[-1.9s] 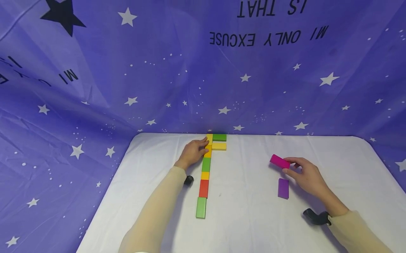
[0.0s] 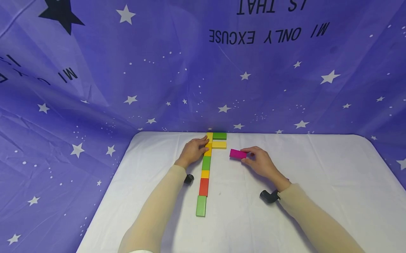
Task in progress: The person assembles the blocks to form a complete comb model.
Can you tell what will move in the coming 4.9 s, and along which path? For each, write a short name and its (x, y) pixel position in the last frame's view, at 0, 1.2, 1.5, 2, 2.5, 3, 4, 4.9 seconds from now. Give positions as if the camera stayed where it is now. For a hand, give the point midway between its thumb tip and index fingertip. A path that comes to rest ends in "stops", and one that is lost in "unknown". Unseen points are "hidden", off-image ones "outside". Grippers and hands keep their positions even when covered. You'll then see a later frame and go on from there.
magenta rectangular block: (239, 155) (221, 157) stops
right hand: (241, 156) (223, 157) (222, 156) (221, 156) (225, 153) (245, 156) (281, 177) (284, 188)

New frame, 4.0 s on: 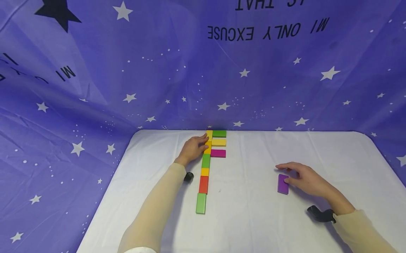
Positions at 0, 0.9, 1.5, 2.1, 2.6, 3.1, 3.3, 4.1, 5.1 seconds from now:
purple rectangular block: (283, 184) (280, 186) (279, 187) (275, 181) (263, 179) (251, 174) (246, 172) (230, 168) (220, 165)
right hand: (280, 175) (283, 185) (281, 186) (278, 182) (266, 179) (253, 175) (248, 174) (232, 169) (222, 166)

